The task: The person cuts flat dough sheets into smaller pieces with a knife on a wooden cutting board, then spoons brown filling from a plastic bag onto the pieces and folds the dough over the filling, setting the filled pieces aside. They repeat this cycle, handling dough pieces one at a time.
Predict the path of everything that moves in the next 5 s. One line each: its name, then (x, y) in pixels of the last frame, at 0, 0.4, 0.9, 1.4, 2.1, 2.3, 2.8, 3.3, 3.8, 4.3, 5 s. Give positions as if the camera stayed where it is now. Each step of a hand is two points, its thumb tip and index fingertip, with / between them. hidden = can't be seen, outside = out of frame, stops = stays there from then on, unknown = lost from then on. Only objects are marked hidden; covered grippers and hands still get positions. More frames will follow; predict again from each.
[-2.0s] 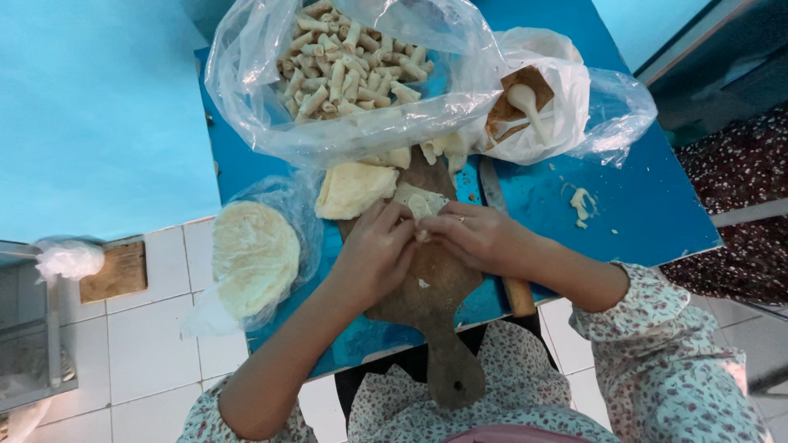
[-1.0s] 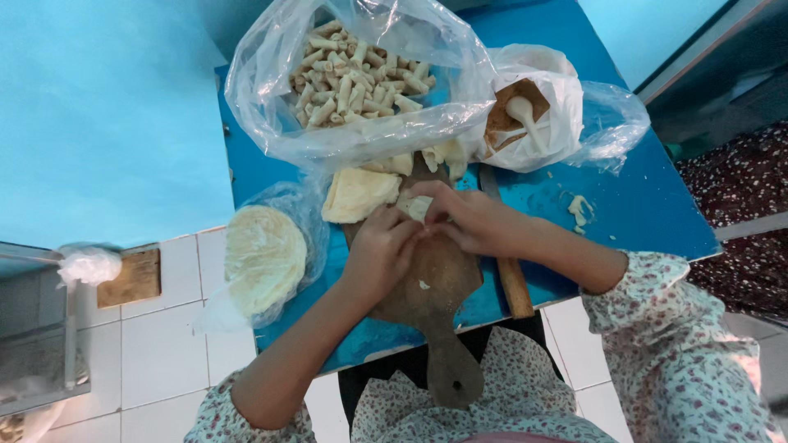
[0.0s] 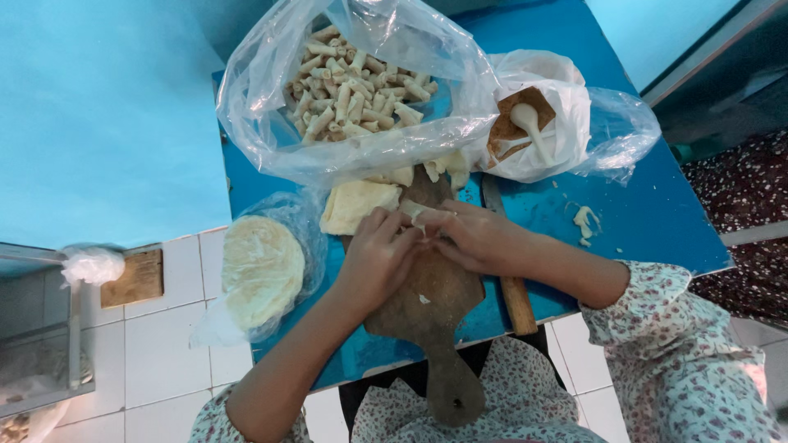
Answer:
left hand: (416, 250)/(419, 236) (413, 243)/(418, 232) (413, 237)/(414, 228) (414, 241)/(413, 231) (395, 222)/(395, 197) (398, 224)/(400, 201) (413, 241)/(417, 225) (418, 237)/(412, 231) (421, 237)/(419, 224) (419, 229)/(411, 221) (408, 230)/(410, 221)
right hand: (436, 246)/(423, 218) (435, 235)/(424, 184) (430, 244)/(419, 219) (435, 243)/(424, 225) (424, 227)/(409, 197) (431, 229)/(416, 208) (441, 240)/(431, 225) (443, 240)/(430, 224) (446, 246)/(427, 230) (449, 248)/(425, 230) (443, 251)/(430, 227)

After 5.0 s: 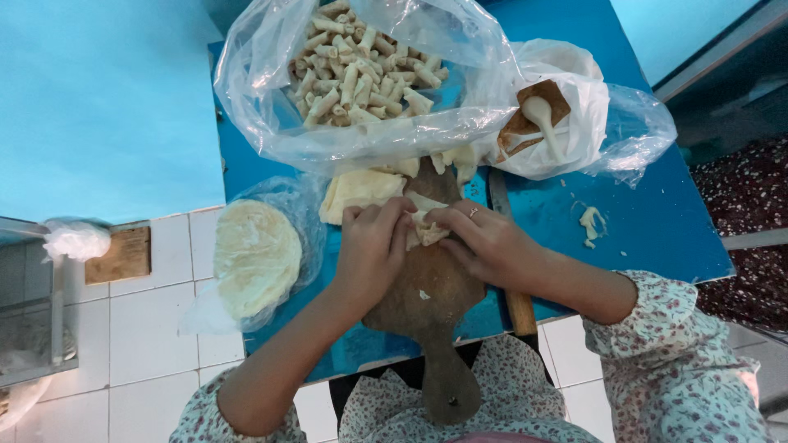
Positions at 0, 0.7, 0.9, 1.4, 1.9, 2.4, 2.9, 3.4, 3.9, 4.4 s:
small thin dough piece: (425, 219) (417, 215) (421, 214) (416, 211) (411, 211) (415, 211) (418, 212) (408, 226) (418, 219) (420, 213)
left hand: (408, 221)/(410, 213) (424, 254)/(423, 245) (418, 253)/(420, 243) (423, 255)/(422, 237) (411, 243)/(415, 235) (410, 240)/(406, 231) (411, 243)/(409, 235) (390, 215)/(392, 201) (396, 221)/(405, 191) (403, 242)/(424, 218)
right hand: (443, 245)/(431, 220) (443, 243)/(435, 213) (452, 248)/(430, 230) (431, 244)/(419, 216) (428, 240)/(420, 210) (428, 241)/(419, 222) (435, 248)/(425, 230) (445, 245)/(412, 215) (436, 208)/(444, 154) (451, 196)/(453, 154)

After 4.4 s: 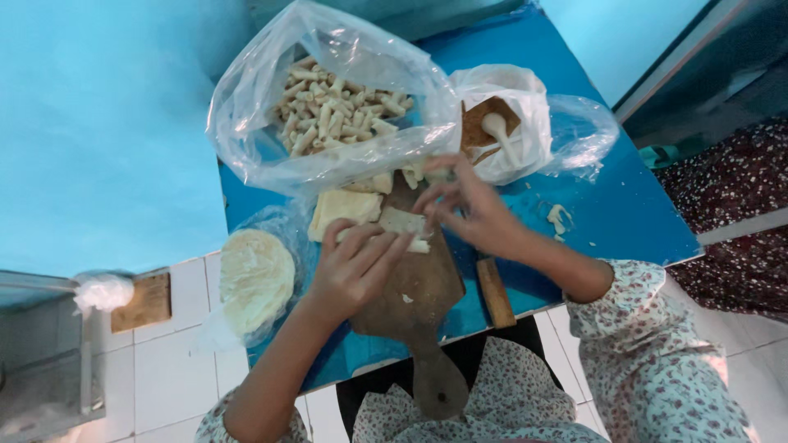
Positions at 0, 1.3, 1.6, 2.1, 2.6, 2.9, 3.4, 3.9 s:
white plastic spoon: (500, 133) hidden hidden (486, 153) (414, 226) (423, 215) (490, 142) (490, 142)
left hand: (393, 256)/(407, 231) (386, 256)/(364, 242) (386, 248)/(376, 239) (379, 246)/(367, 230) (381, 250)/(369, 232) (381, 248)/(369, 232) (394, 252)/(392, 235) (398, 258)/(399, 244)
right hand: (434, 210)/(430, 172) (486, 135)/(481, 108) (497, 115)/(506, 91) (504, 138)/(519, 106) (437, 233)/(435, 214) (446, 224)/(450, 205) (438, 224)/(436, 199) (424, 236)/(416, 194)

